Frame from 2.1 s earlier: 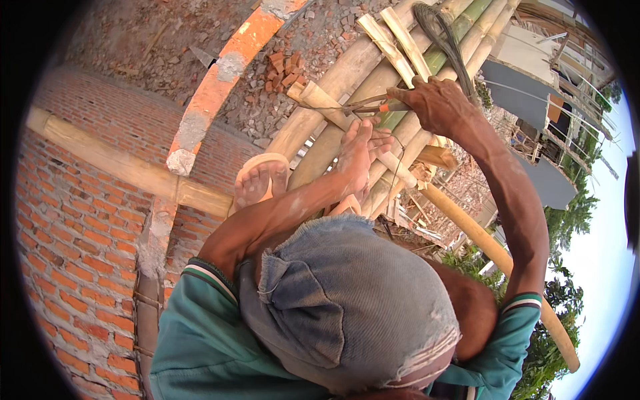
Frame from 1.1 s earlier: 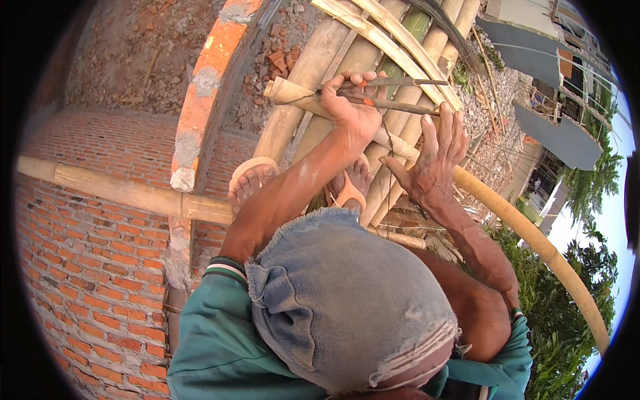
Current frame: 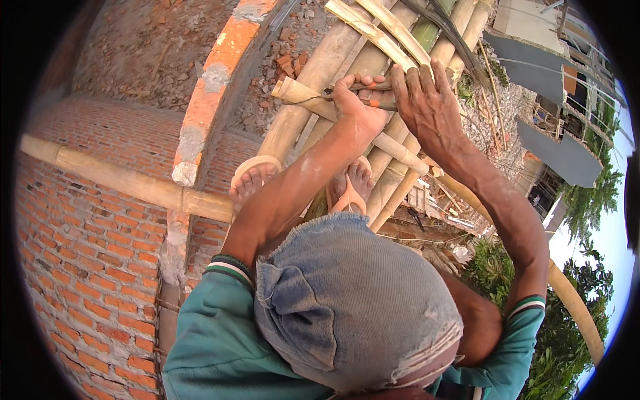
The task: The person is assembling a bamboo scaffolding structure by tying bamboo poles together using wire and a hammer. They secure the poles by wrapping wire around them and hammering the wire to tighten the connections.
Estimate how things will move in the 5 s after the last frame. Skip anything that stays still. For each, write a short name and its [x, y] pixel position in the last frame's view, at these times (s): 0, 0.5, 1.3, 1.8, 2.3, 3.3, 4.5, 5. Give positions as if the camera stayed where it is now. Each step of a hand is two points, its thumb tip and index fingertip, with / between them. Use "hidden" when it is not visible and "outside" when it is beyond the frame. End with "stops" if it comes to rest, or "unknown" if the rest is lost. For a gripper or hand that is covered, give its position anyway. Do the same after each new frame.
metal pincers with orange bands: [372, 95] [372, 97] [370, 109] [374, 98] [375, 102] [370, 76] stops
length of thin tie wire: [464, 150] [484, 159] [445, 147] hidden hidden hidden hidden hidden
left hand: [356, 77]/[362, 79] [345, 70]/[352, 85] [349, 79]/[362, 91] [344, 71]/[357, 80] [345, 69]/[358, 81] [328, 57]/[362, 67] [332, 60]/[362, 65] [344, 67]/[366, 74]
right hand: [406, 103]/[403, 79] [403, 110]/[403, 90] [387, 135]/[399, 116] [417, 117]/[435, 78] [420, 122]/[438, 128] [418, 64]/[393, 35] [407, 88]/[393, 47] [391, 71]/[399, 68]

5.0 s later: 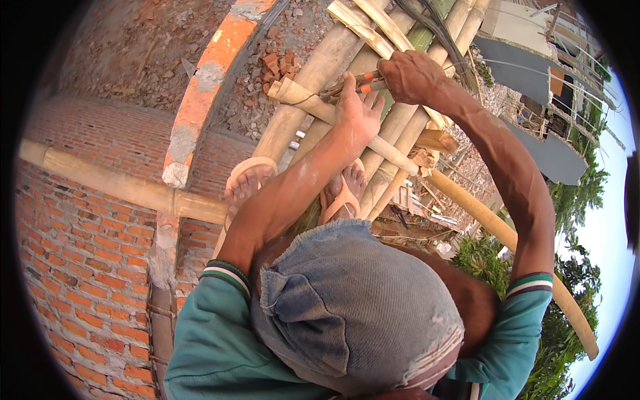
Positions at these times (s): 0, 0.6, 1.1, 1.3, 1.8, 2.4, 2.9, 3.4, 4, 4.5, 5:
metal pincers with orange bands: [364, 83] [354, 81] [366, 101] [367, 99] [367, 103] [367, 99] [370, 100] [364, 105] [372, 79] [374, 94] [368, 90]
left hand: [340, 70]/[360, 76] [323, 72]/[360, 64] [336, 76]/[360, 86] [331, 76]/[358, 84] [339, 71]/[352, 86] [339, 70]/[353, 83] [377, 119]/[376, 96] [380, 106]/[383, 99] [383, 85]/[377, 79] [383, 103]/[378, 92] [382, 93]/[383, 75]
right hand: [386, 75]/[394, 72] [372, 64]/[372, 50] [379, 98]/[392, 96] [386, 98]/[392, 94] [378, 123]/[383, 111] [395, 103]/[393, 87] [403, 112]/[397, 94] [404, 125]/[394, 115] [404, 66]/[396, 51] [408, 83]/[406, 76] [404, 82]/[404, 73]

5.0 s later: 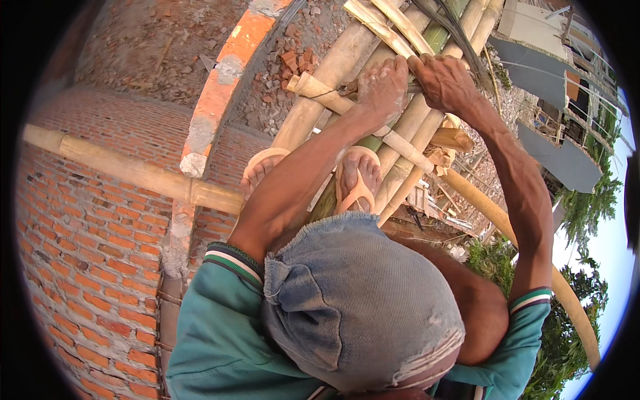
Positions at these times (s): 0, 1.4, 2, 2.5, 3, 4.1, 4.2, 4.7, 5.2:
metal pincers with orange bands: [385, 87] [391, 81] [380, 80] [375, 87] [377, 84] [384, 75] [386, 72] [387, 76] [415, 64]
left hand: [399, 90]/[399, 72] [406, 92]/[398, 82] [411, 92]/[399, 85] [412, 98]/[400, 96] [388, 77]/[379, 81] [406, 89]/[388, 81] [406, 87]/[392, 78] [411, 94]/[389, 71] [406, 89]/[409, 57]
right hand: [420, 80]/[419, 70] [422, 95]/[419, 87] [410, 70]/[400, 51] [410, 73]/[407, 65] [415, 80]/[401, 55] [412, 72]/[407, 59] [409, 65]/[395, 45] [410, 85]/[415, 79] [438, 94]/[439, 48]

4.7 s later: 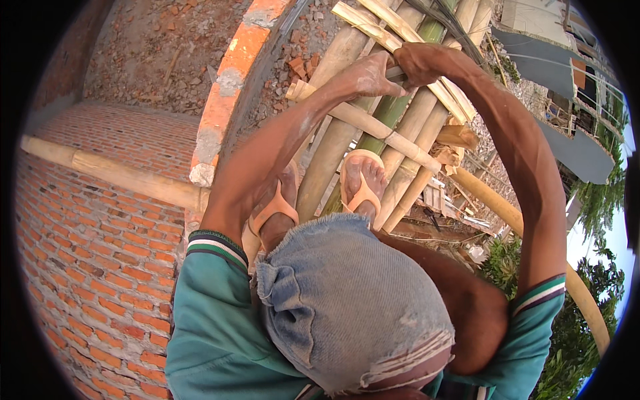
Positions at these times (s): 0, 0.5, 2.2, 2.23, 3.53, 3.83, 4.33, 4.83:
metal pincers with orange bands: [385, 76] [410, 62] [423, 111] stops
length of thin tie wire: hidden hidden [423, 181] [429, 181] [447, 204] [431, 210] [455, 205] [436, 174]
left hand: [410, 92]/[387, 71] [403, 88]/[403, 55] [407, 156]/[408, 149] [413, 153]/[413, 146] [422, 130]/[423, 122] [410, 157]/[415, 146] [463, 168]/[455, 162] [476, 240]/[479, 226]
right hand: [409, 84]/[413, 78] [434, 90]/[431, 43] [432, 220]/[432, 202] [436, 218]/[434, 201] [449, 232]/[449, 228] [445, 231]/[443, 230] [463, 230]/[462, 233] [412, 176]/[415, 177]

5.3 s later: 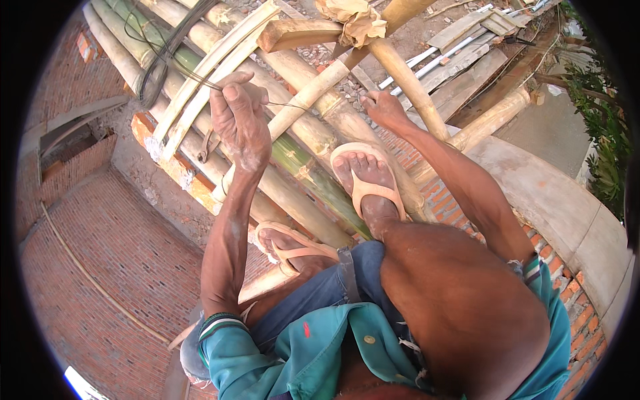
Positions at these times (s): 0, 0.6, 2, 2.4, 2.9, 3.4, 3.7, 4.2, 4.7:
length of thin tie wire: [285, 105] [240, 84] [402, 143] [281, 77] [327, 80] [322, 82] [328, 64] [328, 79] [332, 82]
left hand: [230, 86]/[248, 75] [246, 90]/[262, 80] [371, 149]/[381, 132] [294, 96]/[308, 88] [329, 31]/[337, 44] [357, 30]/[348, 36] [325, 68]/[325, 48] [323, 105]/[327, 79] [323, 101]/[327, 85]
right hand: [358, 97]/[363, 104] [341, 88]/[345, 76] [339, 47]/[340, 49] [336, 49]/[340, 45] [329, 104]/[324, 100] [337, 111]/[323, 102] [334, 103]/[324, 94] [344, 91]/[341, 88] [350, 83]/[340, 78]

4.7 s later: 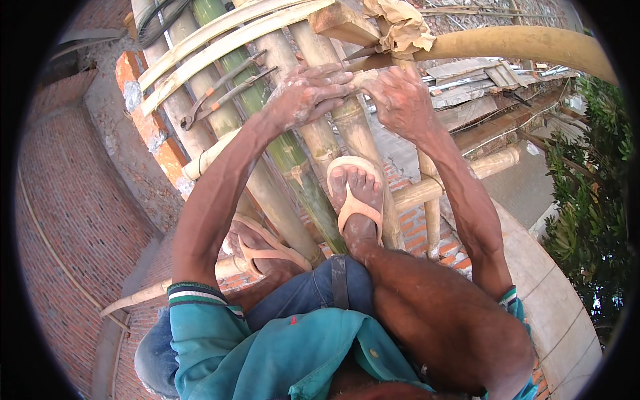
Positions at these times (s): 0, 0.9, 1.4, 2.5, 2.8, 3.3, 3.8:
length of thin tie wire: [357, 88] [346, 87] [346, 85] [334, 90] stops
left hand: [339, 103]/[350, 89] [342, 104]/[347, 87] [340, 100]/[346, 84] [331, 99]/[337, 81] [331, 98]/[336, 81] [329, 95]/[333, 78] [323, 95]/[334, 79]
right hand: [376, 97]/[369, 88] [364, 106]/[356, 98] [360, 104]/[356, 99] [351, 108]/[347, 93] [338, 106]/[342, 94] [333, 108]/[337, 106] [331, 105]/[336, 109]

